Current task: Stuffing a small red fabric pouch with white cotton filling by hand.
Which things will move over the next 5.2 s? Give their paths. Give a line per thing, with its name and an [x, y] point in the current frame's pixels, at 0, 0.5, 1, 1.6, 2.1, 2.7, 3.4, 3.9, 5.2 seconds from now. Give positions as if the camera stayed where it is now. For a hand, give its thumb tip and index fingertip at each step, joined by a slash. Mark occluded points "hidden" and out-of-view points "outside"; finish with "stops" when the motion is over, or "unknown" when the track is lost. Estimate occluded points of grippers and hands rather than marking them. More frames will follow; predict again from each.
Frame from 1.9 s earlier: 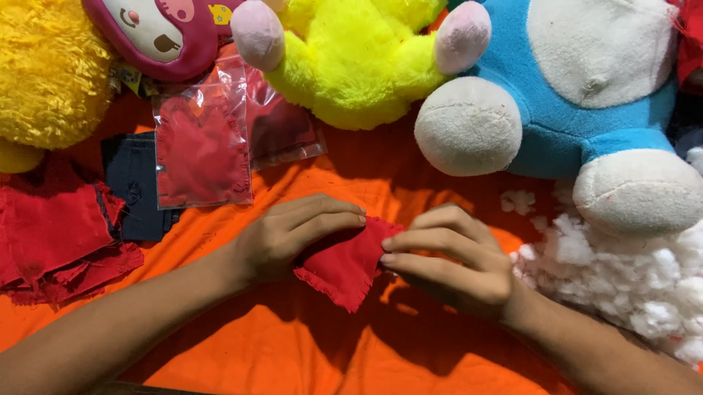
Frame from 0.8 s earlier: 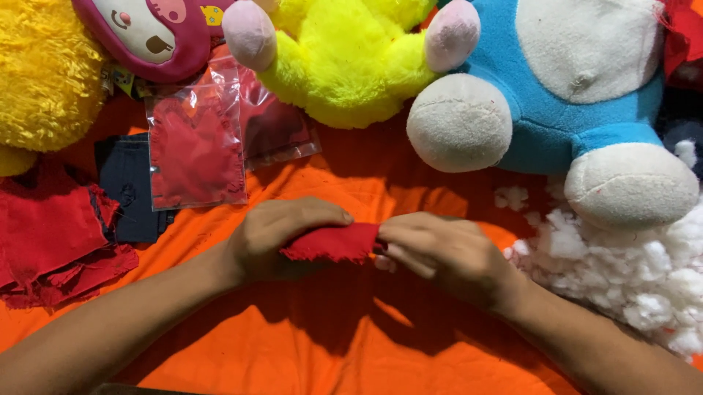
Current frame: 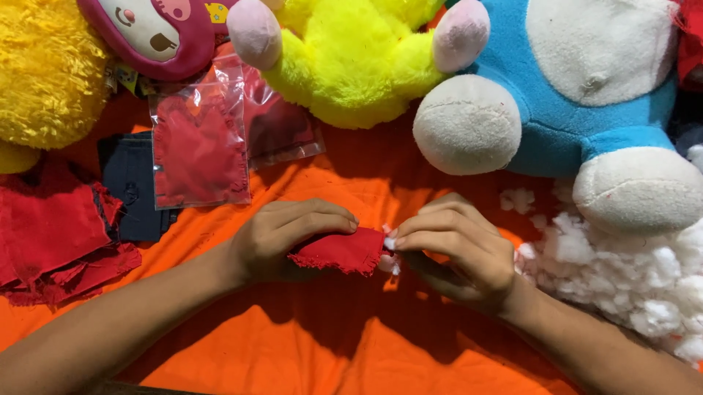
small red fabric pouch: [341, 250] [354, 241] [360, 240] [368, 253] [363, 248] [373, 245] [360, 255] [364, 267] [334, 288]
small white cotton tuft: [390, 250] [396, 265] hidden hidden hidden hidden hidden hidden [378, 247]
left hand: [344, 257]/[355, 227] [343, 275]/[348, 189] [356, 267]/[354, 194] [343, 257]/[356, 233] [339, 254]/[351, 225] [354, 252]/[362, 225] [349, 242]/[362, 232] [352, 247]/[371, 242] [329, 234]/[368, 231]
right hand: [397, 237]/[392, 240] [399, 278]/[384, 235] [382, 253]/[386, 262] [382, 251]/[402, 263] [392, 237]/[403, 262] [420, 235]/[423, 260] [407, 242]/[411, 265] [406, 245]/[398, 267] [387, 258]/[385, 270]

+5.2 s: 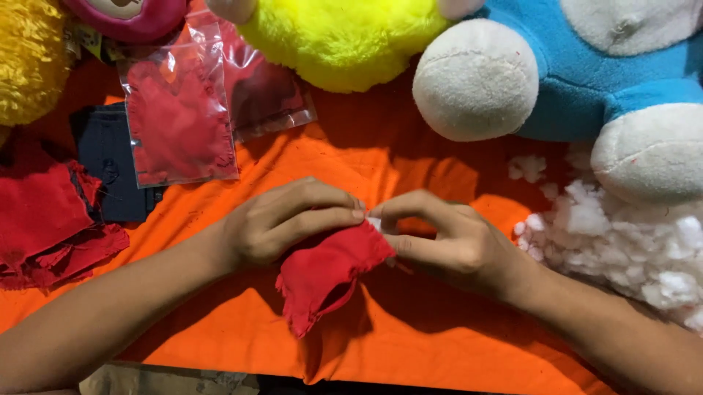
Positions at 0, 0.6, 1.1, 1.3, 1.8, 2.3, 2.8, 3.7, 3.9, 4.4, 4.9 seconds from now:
small red fabric pouch: [327, 269] [327, 272] [338, 194] [338, 194] [350, 208] [348, 218] [348, 228] [373, 204] [380, 217] [373, 302] [361, 257]
small white cotton tuft: [375, 224] [395, 262] [415, 226] [406, 226] [381, 224] [332, 183] [333, 182] hidden hidden hidden [411, 195]
left hand: [320, 212]/[363, 207] [319, 214]/[362, 213] [354, 227]/[333, 137] [356, 231]/[331, 139] [353, 262]/[337, 155] [332, 227]/[329, 183] [339, 237]/[344, 188] [346, 211]/[356, 182] [336, 223]/[362, 195] [349, 250]/[372, 236] [323, 233]/[357, 209]
right hand: [385, 235]/[383, 248] [384, 238]/[368, 244] [417, 219]/[427, 230] [398, 211]/[386, 192] [394, 233]/[379, 224] [372, 263]/[380, 220] [389, 234]/[369, 210] [443, 202]/[424, 196] [434, 179]/[414, 160] [395, 254]/[377, 204] [422, 203]/[414, 190]

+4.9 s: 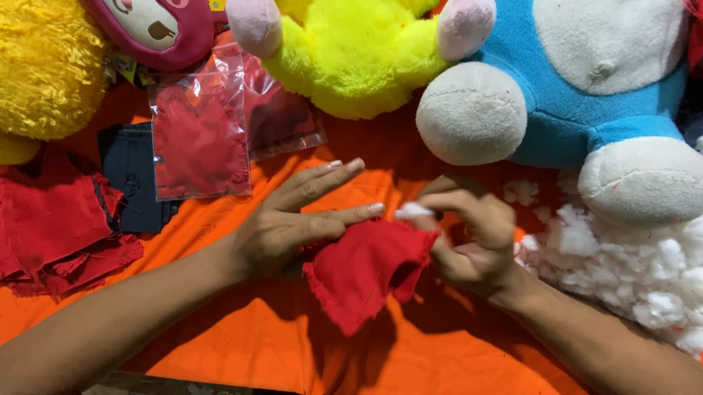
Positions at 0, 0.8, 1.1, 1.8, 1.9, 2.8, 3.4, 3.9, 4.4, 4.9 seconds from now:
small red fabric pouch: [365, 269] [370, 233] [374, 230] [361, 233] [359, 233] [366, 231] [364, 241] [355, 237] [355, 236] [362, 233]
small white cotton tuft: [412, 212] [418, 235] hidden hidden hidden hidden hidden hidden hidden hidden
left hand: [332, 244]/[362, 223] [324, 219]/[364, 195] [322, 223]/[363, 195] [345, 246]/[357, 209] [342, 246]/[356, 211] [357, 238]/[366, 204] [353, 251]/[366, 217] [345, 250]/[353, 218] [347, 247]/[353, 218] [352, 246]/[359, 212]
right hand: [422, 220]/[415, 208] [419, 235]/[421, 226] [401, 253]/[406, 240] [393, 243]/[406, 238] [392, 247]/[397, 238] [408, 228]/[415, 252] [399, 250]/[420, 269] [379, 247]/[404, 253] [376, 250]/[419, 256] [393, 247]/[415, 256]

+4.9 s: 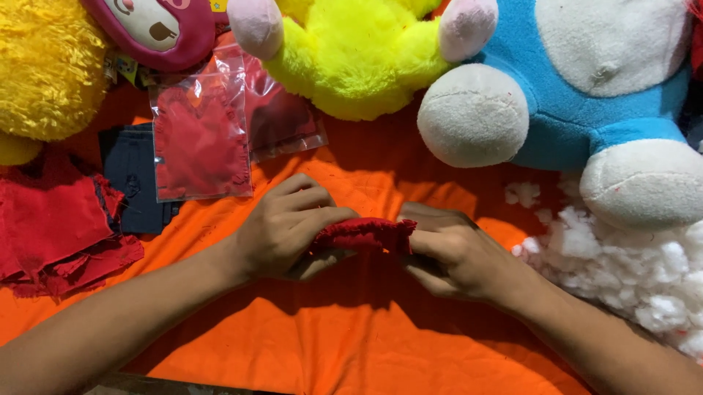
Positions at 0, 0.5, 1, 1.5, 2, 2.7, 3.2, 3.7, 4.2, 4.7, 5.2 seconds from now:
small red fabric pouch: [362, 235] [362, 216] [365, 215] [347, 223] [352, 233] [354, 238] [350, 238] [352, 247] stops
small white cotton clump: [522, 194] [490, 200] [457, 207] [421, 214] [404, 230] [401, 236] [401, 236] [401, 236] hidden hidden hidden
left hand: [352, 247]/[359, 214] [336, 236]/[343, 196] [346, 234]/[347, 203] [337, 242]/[326, 201] [339, 252]/[336, 205] [344, 248]/[339, 212] [338, 253]/[338, 213] [343, 267]/[345, 224] [343, 262]/[347, 221] [339, 270]/[346, 225] [340, 249]/[358, 221]
right hand: [393, 249]/[415, 258] [463, 235]/[489, 212] [515, 215]/[506, 222] [429, 211]/[421, 195] [405, 239]/[396, 228] [402, 253]/[402, 240] [384, 261]/[389, 237] [401, 248]/[402, 230] [397, 243]/[398, 237] [395, 242]/[406, 252] [398, 238]/[412, 259]

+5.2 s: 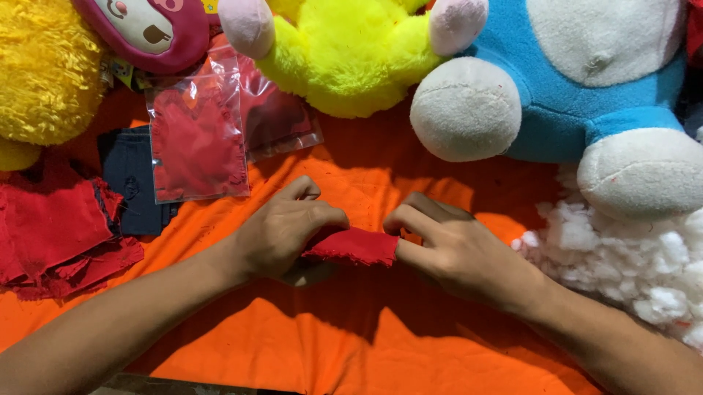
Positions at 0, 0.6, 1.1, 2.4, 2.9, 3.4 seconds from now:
left hand: [340, 246]/[358, 217] [346, 260]/[361, 230] [349, 256]/[363, 228] [352, 256]/[364, 230] [349, 257]/[362, 225] [349, 261]/[364, 229]
right hand: [397, 233]/[412, 254] [393, 240]/[404, 260] [398, 239]/[408, 261] [405, 236]/[421, 261] [392, 249]/[388, 260] [392, 252]/[401, 270]

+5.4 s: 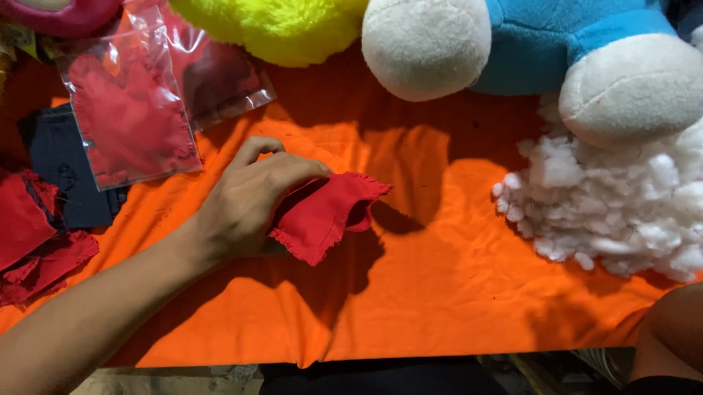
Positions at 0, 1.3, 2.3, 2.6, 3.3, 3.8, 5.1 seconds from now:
small red fabric pouch: [324, 214] [348, 255] [325, 217] [335, 219] [345, 201] [342, 206] [355, 223]
white cotton wad: hidden [363, 186] [344, 159] [348, 154] [332, 174] [351, 175] [356, 192]
left hand: [323, 218]/[320, 175] [347, 210]/[357, 176] [319, 201]/[335, 167] [318, 194]/[341, 163] [331, 219]/[323, 174] [324, 217]/[336, 170] [336, 224]/[346, 201]

